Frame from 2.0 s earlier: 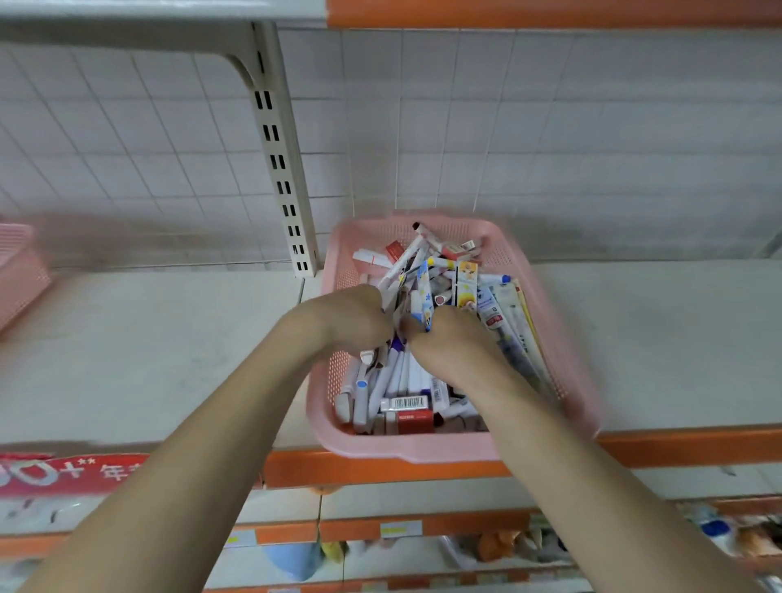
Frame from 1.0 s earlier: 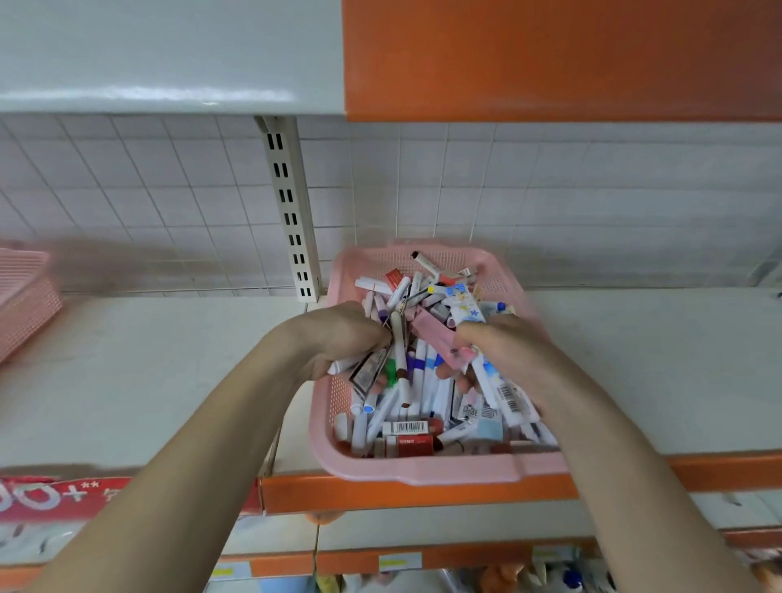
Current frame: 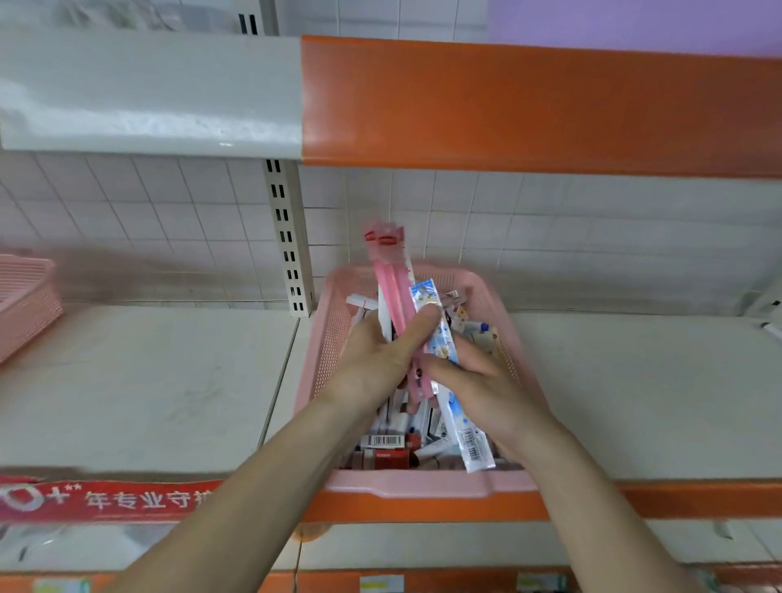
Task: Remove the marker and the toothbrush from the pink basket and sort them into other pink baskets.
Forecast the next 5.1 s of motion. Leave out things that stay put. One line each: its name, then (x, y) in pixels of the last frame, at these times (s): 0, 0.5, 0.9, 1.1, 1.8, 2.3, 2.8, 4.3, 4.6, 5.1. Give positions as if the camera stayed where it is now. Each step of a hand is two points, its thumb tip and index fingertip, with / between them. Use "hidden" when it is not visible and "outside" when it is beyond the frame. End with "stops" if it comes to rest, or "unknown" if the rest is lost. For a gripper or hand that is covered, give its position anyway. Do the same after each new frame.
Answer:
blue cartoon packet: (450, 373) (442, 375) (448, 350) (413, 328) outside outside outside outside outside outside
pink toothbrush packet: (398, 306) (389, 315) (341, 290) (281, 266) outside outside outside outside outside outside
pink floral packet: hidden (406, 284) (349, 261) (285, 238) outside outside outside outside outside outside
white marker with purple end: hidden hidden (400, 338) (343, 321) outside outside outside outside outside outside
white marker with light blue band: hidden hidden (410, 388) (353, 369) outside outside outside outside outside outside
black barcode packet: hidden hidden hidden (317, 366) outside outside outside outside outside outside
left hand: (443, 307)/(428, 331) (423, 329)/(427, 346) (375, 302)/(386, 326) (318, 283)/(330, 303) outside outside outside outside outside outside
right hand: (417, 354)/(401, 348) (424, 342)/(400, 347) (440, 311)/(414, 335) (401, 287)/(379, 316) outside outside outside outside outside outside

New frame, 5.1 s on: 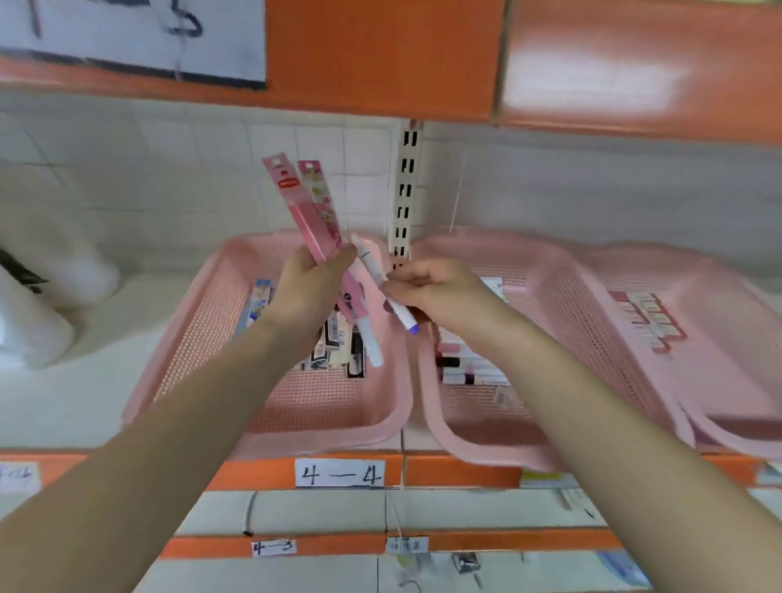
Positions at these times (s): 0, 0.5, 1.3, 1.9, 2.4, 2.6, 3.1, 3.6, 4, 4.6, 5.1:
pink toothbrush packet: (314, 236) (384, 257) (404, 265) (378, 275) (404, 291) (388, 294) (238, 269) (228, 266) (232, 268) (253, 279) (253, 273)
pink toothbrush packet: hidden hidden hidden hidden hidden (404, 272) (225, 248) (214, 246) (216, 250) (252, 278) (307, 291)
pink floral packet: (324, 214) (404, 233) (425, 237) (401, 250) (439, 271) (426, 270) (325, 279) (348, 340) (345, 347) stops
white marker with purple end: (386, 286) (482, 380) (496, 390) (510, 399) stops
white marker with light blue band: (369, 341) (449, 358) (478, 368) (487, 409) (498, 403) stops
black barcode packet: (285, 326) (406, 339) (431, 352) (402, 359) (403, 381) (386, 388) (247, 303) (211, 338) (205, 350) (234, 355) (230, 288)
plain white marker: hidden hidden hidden hidden hidden hidden hidden hidden hidden (236, 274) (215, 257)
left hand: (350, 248)/(353, 265) (419, 264)/(424, 288) (440, 264)/(449, 298) (410, 274)/(414, 294) (434, 286)/(428, 321) (417, 285)/(423, 329) (259, 259)/(263, 279) (247, 257)/(243, 268) (245, 246)/(258, 273) (257, 250)/(274, 298) (244, 261)/(246, 270)
right hand: (384, 289)/(376, 292) (503, 384)/(494, 371) (463, 355)/(456, 352) (517, 411)/(503, 403) (472, 331)/(477, 344) (429, 295)/(424, 308) (338, 279)/(334, 294) (358, 331)/(351, 313) (267, 271)/(267, 293) (257, 306)/(265, 322) (332, 309)/(328, 313)

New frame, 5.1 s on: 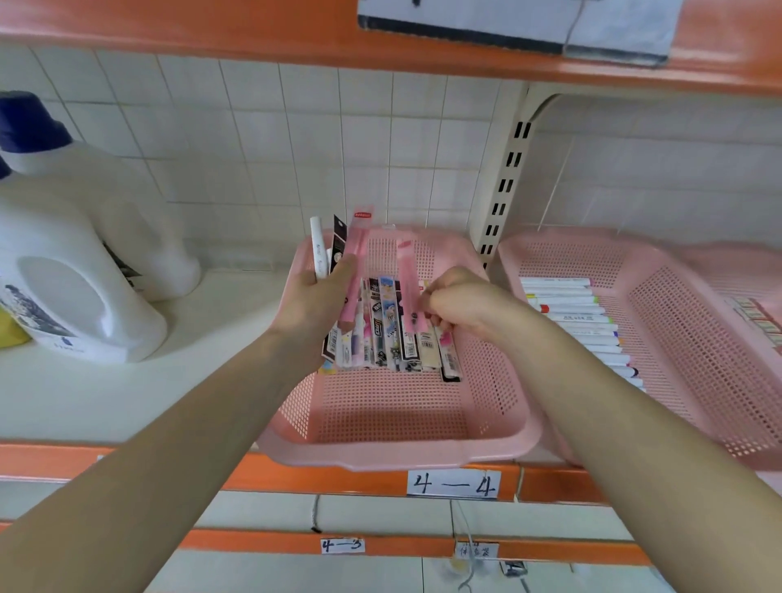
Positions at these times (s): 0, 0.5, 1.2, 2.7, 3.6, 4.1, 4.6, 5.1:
pink toothbrush packet: (354, 271) (355, 281) (359, 304) (360, 324) stops
pink toothbrush packet: (412, 291) (422, 332) stops
black barcode packet: (335, 287) (331, 293) (307, 293) (376, 312) (380, 318) stops
white marker with red band: hidden hidden hidden hidden (600, 323) (721, 359) (681, 410) (617, 432)
plain white marker: (320, 254) (320, 263) (291, 253) (318, 272) (497, 278) (639, 428) (636, 424) hidden
left hand: (349, 260)/(347, 268) (354, 272)/(349, 281) (314, 256)/(312, 282) (335, 291)/(342, 293) (504, 298)/(510, 307) (627, 422)/(618, 409) (604, 415)/(607, 405) (598, 382)/(579, 368)
right hand: (429, 309)/(423, 314) (393, 289)/(390, 302) (377, 308)/(373, 314) (393, 311)/(395, 314) (599, 336)/(599, 327) (720, 367)/(711, 359) (713, 415)/(690, 405) (647, 426)/(633, 426)

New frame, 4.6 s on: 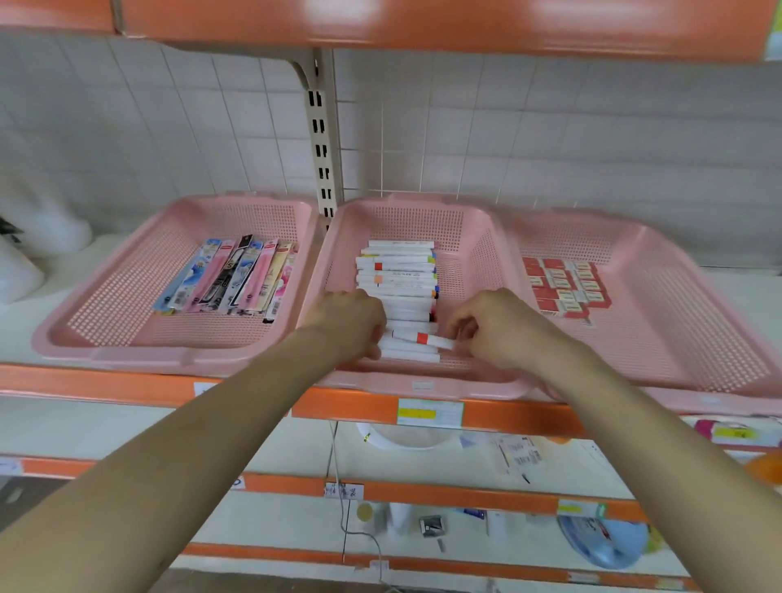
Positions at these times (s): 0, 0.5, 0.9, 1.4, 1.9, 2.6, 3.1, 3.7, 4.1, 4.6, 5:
white marker with red band: (428, 340) (378, 359) (378, 357) hidden hidden hidden hidden hidden hidden hidden hidden
left hand: (382, 349)/(377, 338) (351, 313)/(354, 305) (340, 320)/(344, 295) (470, 325)/(469, 277) outside outside outside outside outside outside outside
right hand: (459, 346)/(443, 337) (410, 356)/(398, 356) (391, 333)/(404, 334) (536, 334)/(549, 286) outside outside outside outside outside outside outside

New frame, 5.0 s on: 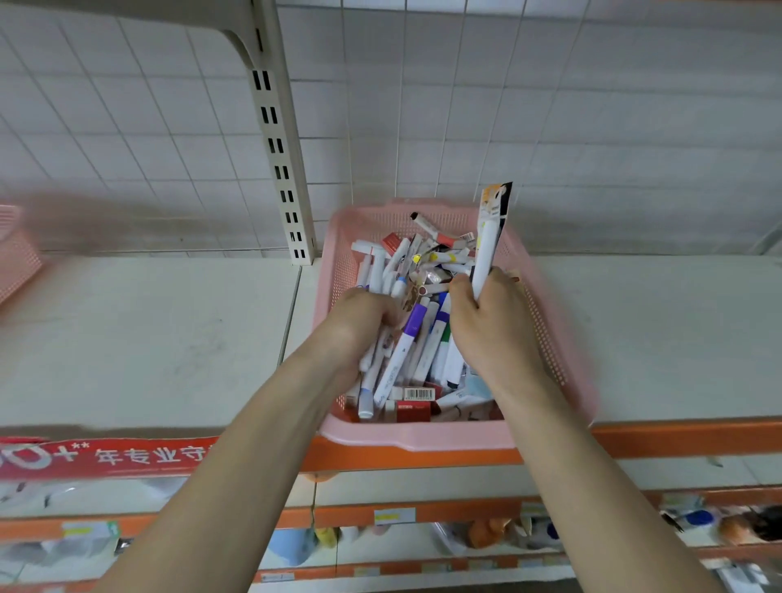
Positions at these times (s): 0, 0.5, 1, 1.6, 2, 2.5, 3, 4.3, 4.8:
white marker with brown band: (485, 254) (494, 246) (475, 255) (473, 258) (463, 275) (479, 277) (342, 262) outside outside
bunch of markers and packets: (376, 320) (390, 277) (418, 258) (413, 294) (425, 285) (406, 293) (224, 277) outside outside
yellow patterned packet: hidden hidden hidden (428, 228) (444, 214) (408, 222) hidden hidden outside
left hand: (389, 327)/(395, 315) (392, 310)/(407, 287) (422, 317)/(439, 270) (433, 242)/(454, 271) (456, 253)/(477, 270) (433, 258)/(429, 268) (245, 222)/(214, 242) outside outside
right hand: (457, 275)/(464, 298) (464, 255)/(465, 264) (449, 262)/(460, 261) (436, 261)/(423, 254) (454, 247)/(429, 238) (471, 244)/(444, 269) (331, 199)/(306, 262) outside outside

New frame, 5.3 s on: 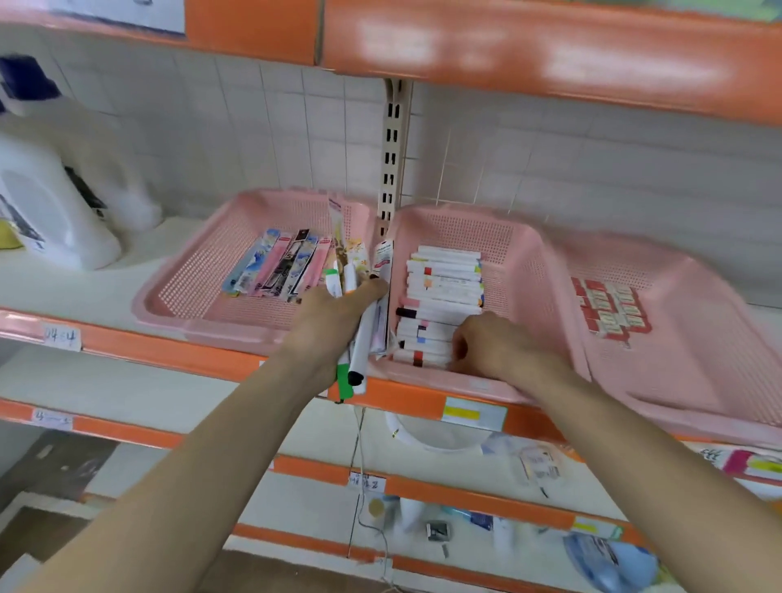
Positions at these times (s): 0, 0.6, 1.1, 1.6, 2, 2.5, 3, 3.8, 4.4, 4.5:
bunch of markers and packets: (356, 324) (387, 314) (330, 282) (241, 232) (201, 216) (208, 223) (217, 231) (199, 231) (224, 239) (224, 238)
white and purple packet: (381, 293) (415, 278) (353, 249) (279, 209) (276, 225) (241, 275) hidden hidden hidden hidden
black and white packet: hidden hidden hidden (263, 211) (222, 193) (230, 204) (244, 217) (267, 265) hidden hidden
yellow patterned packet: (359, 263) (386, 240) (324, 218) (244, 176) (230, 176) (214, 176) (231, 184) (224, 213) (257, 226) (265, 220)
left hand: (383, 281)/(375, 306) (409, 266)/(409, 290) (346, 245)/(347, 256) (268, 206)/(261, 202) (225, 188)/(222, 196) (229, 199)/(228, 208) (240, 208)/(235, 217) (221, 203)/(218, 215) (250, 217)/(246, 220) (245, 215)/(243, 216)
right hand: (450, 368)/(461, 364) (403, 301)/(419, 313) (354, 266)/(355, 277) (277, 221)/(278, 230) (274, 229)/(281, 243) (246, 257)/(248, 267) (254, 215)/(246, 217) (269, 235)/(269, 245) (257, 233)/(256, 233) (262, 230)/(260, 232)

